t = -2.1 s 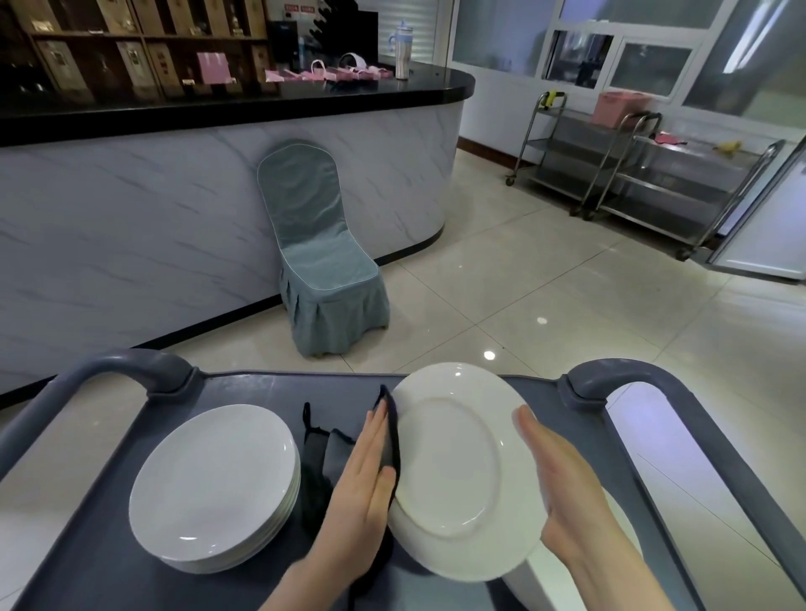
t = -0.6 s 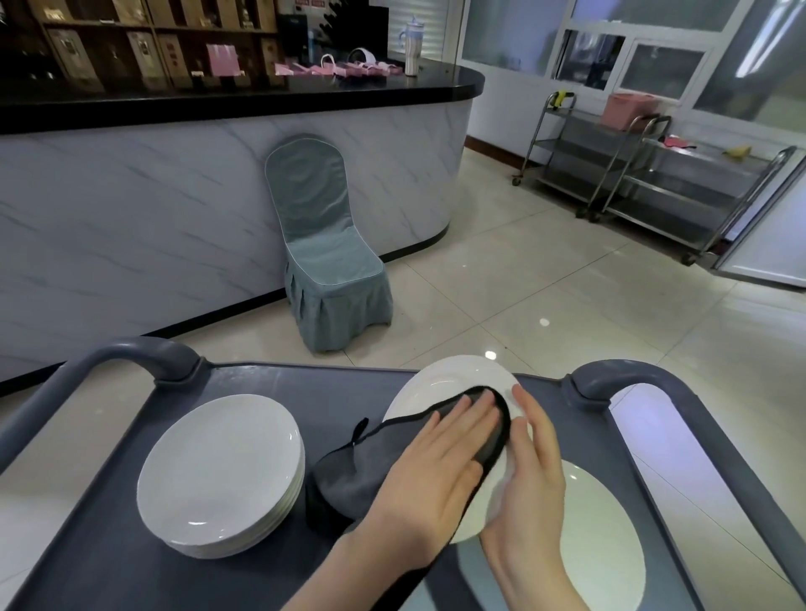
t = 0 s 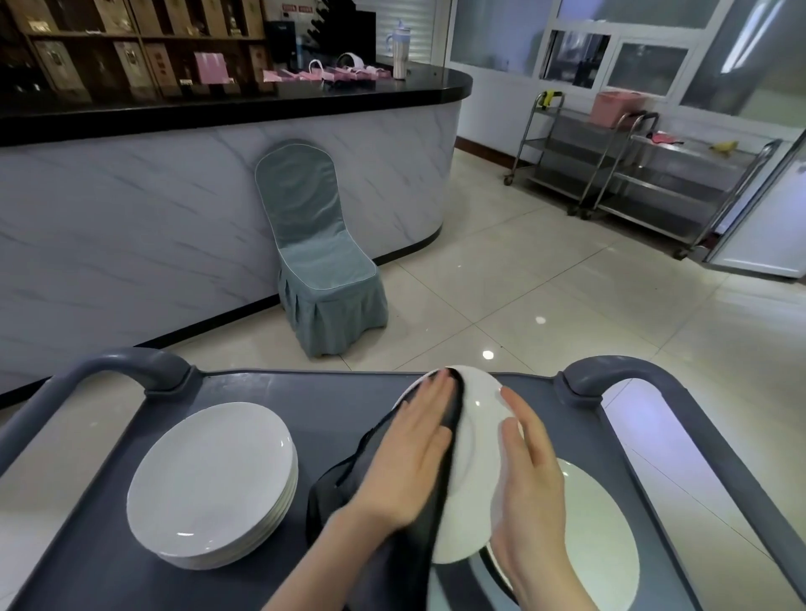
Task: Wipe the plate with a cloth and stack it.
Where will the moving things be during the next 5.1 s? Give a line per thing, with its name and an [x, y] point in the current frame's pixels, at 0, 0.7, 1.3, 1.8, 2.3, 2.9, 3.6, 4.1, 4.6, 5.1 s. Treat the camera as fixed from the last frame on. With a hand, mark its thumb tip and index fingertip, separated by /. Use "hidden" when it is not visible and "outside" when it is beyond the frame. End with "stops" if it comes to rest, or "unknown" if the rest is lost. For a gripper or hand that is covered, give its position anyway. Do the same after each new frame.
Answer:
white round plate: [456, 464] [466, 433] [396, 429] [267, 463] [218, 466] [220, 473] [211, 473] stops
white round plate: [586, 539] [586, 539] [586, 539] [586, 539] [586, 539] [586, 539] [586, 539] [586, 539] [547, 538] [509, 509]
gray and purple cloth: [371, 510] [371, 495] [350, 543] [334, 536] stops
left hand: [439, 427]/[446, 378] [448, 496]/[458, 431] [331, 422]/[338, 405] [212, 476]/[214, 444] [139, 488]/[133, 456] [137, 499]/[147, 468] [245, 473]/[245, 447] [485, 552]/[478, 497] [494, 535]/[499, 487] [448, 520]/[448, 463]
right hand: [505, 420]/[499, 388] [522, 396]/[520, 365] [414, 411]/[403, 380] [251, 493]/[249, 456] [290, 472]/[285, 447] [286, 468]/[284, 440] [353, 462]/[353, 440] [568, 540]/[577, 489] [594, 563]/[616, 512] [560, 489]/[562, 470]

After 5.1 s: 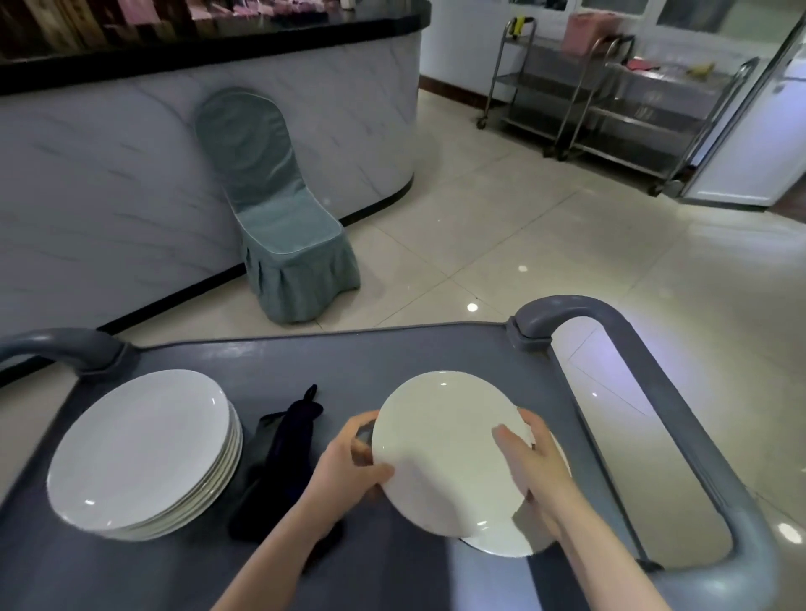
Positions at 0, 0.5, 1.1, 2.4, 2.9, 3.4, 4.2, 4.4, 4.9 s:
white round plate: [451, 454] [397, 458] [383, 441] [410, 417] [355, 346] [375, 375] [388, 410] [379, 429] [377, 438]
gray and purple cloth: [280, 476] [297, 495] [315, 445] [312, 458] [302, 441] [307, 457] [287, 488] [279, 475] [272, 479]
left hand: [386, 470]/[386, 416] [297, 442]/[282, 413] [380, 487]/[377, 484] [385, 424]/[391, 365] [395, 424]/[406, 369] [397, 485]/[413, 428] [302, 385]/[303, 406] [317, 362]/[308, 375] [313, 371]/[301, 394]
right hand: [498, 431]/[501, 412] [447, 423]/[431, 429] [437, 397]/[419, 419] [439, 377]/[417, 388] [425, 385]/[399, 395] [449, 374]/[422, 383] [439, 344]/[419, 355] [407, 355]/[389, 369] [408, 361]/[392, 380]

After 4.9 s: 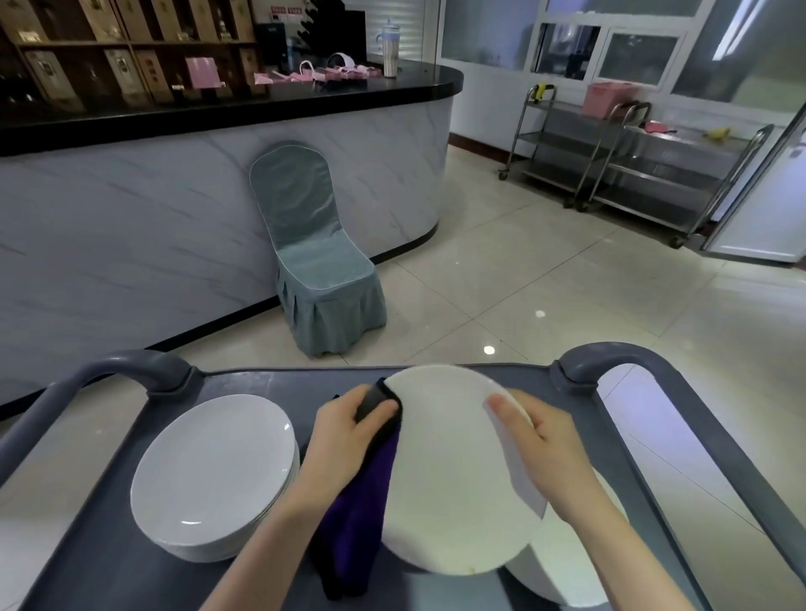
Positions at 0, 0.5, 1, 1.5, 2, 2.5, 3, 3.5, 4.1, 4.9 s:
white round plate: [456, 469] [432, 433] [440, 496] [445, 509] [446, 512] [427, 413] [448, 486] [438, 510] [446, 476] [444, 462]
gray and purple cloth: [355, 504] [382, 513] [354, 487] [358, 502] [356, 510] [372, 506] [353, 499] [350, 506] [354, 507] [352, 499]
left hand: [392, 401]/[382, 422] [357, 421]/[376, 435] [415, 406]/[397, 426] [426, 421]/[409, 437] [425, 427]/[407, 441] [351, 398]/[369, 418] [403, 403]/[387, 425] [417, 421]/[396, 437] [389, 397]/[382, 420] [388, 386]/[388, 408]
right hand: [488, 396]/[475, 413] [504, 407]/[487, 436] [445, 409]/[446, 422] [440, 418]/[452, 441] [439, 418]/[448, 442] [502, 396]/[495, 398] [441, 403]/[450, 423] [430, 420]/[444, 445] [467, 394]/[476, 423] [461, 379]/[497, 410]

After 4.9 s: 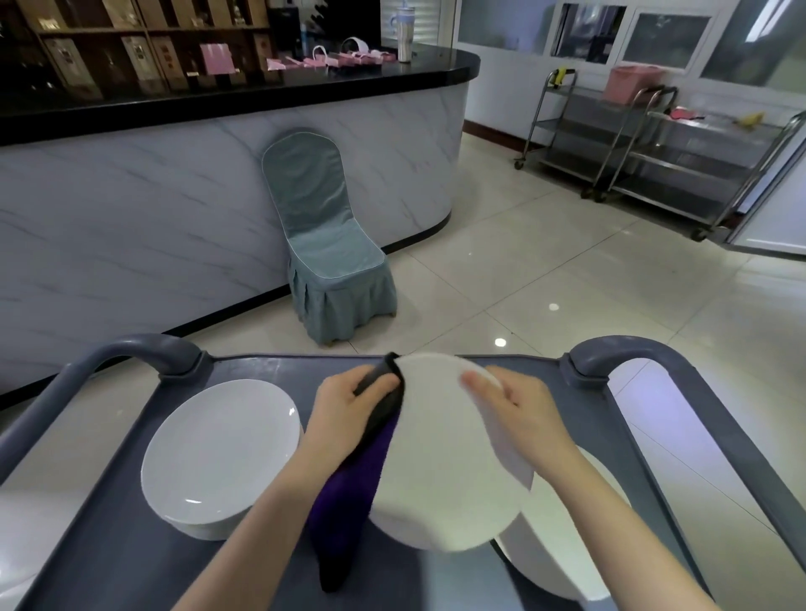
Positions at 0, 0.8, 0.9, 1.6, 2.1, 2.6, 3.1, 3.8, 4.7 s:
white round plate: [446, 452] [438, 418] [428, 402] [431, 401] [398, 393] [390, 383] [419, 328] [424, 341] [454, 451]
gray and purple cloth: [353, 485] [354, 486] [382, 489] [370, 484] [326, 489] [362, 457] [346, 421] [355, 443] [362, 471]
left hand: [391, 375]/[390, 396] [364, 372]/[375, 392] [352, 391]/[368, 403] [364, 384]/[378, 397] [331, 370]/[343, 384] [352, 332]/[388, 358] [443, 395]/[450, 340] [445, 418]/[450, 352] [415, 403]/[431, 352]
right hand: [465, 369]/[501, 402] [480, 353]/[501, 393] [495, 371]/[485, 406] [490, 360]/[483, 398] [427, 464]/[434, 396] [394, 431]/[379, 398] [476, 348]/[431, 364] [471, 368]/[433, 383] [504, 371]/[472, 386]

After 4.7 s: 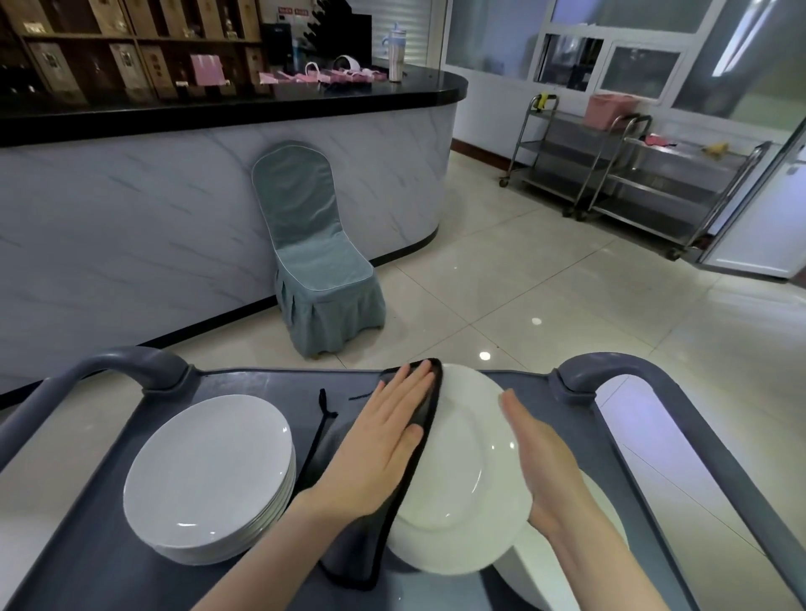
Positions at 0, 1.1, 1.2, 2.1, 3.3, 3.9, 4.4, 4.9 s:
white round plate: [453, 469] [435, 378] [442, 374] [456, 438] [416, 431] [292, 429] [234, 449] [205, 467]
gray and purple cloth: [365, 491] [388, 481] [382, 481] [371, 530] [374, 537] [357, 545] stops
left hand: [413, 420]/[429, 369] [465, 429]/[486, 375] [469, 454]/[487, 393] [432, 415]/[428, 370] [355, 452]/[371, 436] [241, 440]/[237, 418] [162, 473]/[158, 441] [132, 492]/[135, 461]
right hand: [502, 388]/[470, 403] [498, 407]/[459, 407] [501, 397]/[460, 408] [509, 392]/[471, 404] [436, 387]/[449, 437] [240, 493]/[253, 450] [304, 442]/[303, 418] [279, 458]/[276, 431]

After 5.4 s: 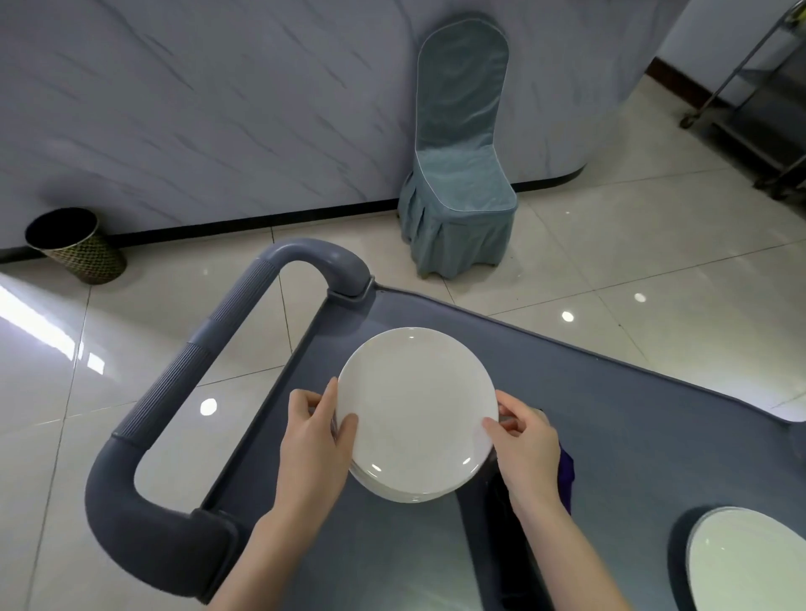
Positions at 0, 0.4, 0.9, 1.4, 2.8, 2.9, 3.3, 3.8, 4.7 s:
white round plate: [751, 564] [751, 564] [751, 564] [707, 594] [642, 543] [641, 544] [625, 524] [651, 473] [680, 435]
gray and purple cloth: [523, 535] [523, 535] [523, 535] [523, 535] [537, 533] [545, 533] [657, 521] [636, 528] [633, 512]
left hand: [348, 415]/[342, 372] [379, 404]/[390, 392] [633, 516]/[641, 514] [700, 576]/[689, 536] [557, 450]/[541, 433] [562, 437]/[552, 435] [793, 562]/[767, 558] outside/[731, 570] outside/[781, 548]
right hand: [487, 422]/[488, 392] [526, 432]/[520, 414] [750, 583]/[752, 555] outside [791, 561]/[755, 551] [784, 560]/[752, 550] [767, 535]/[727, 538] outside/[780, 526] outside

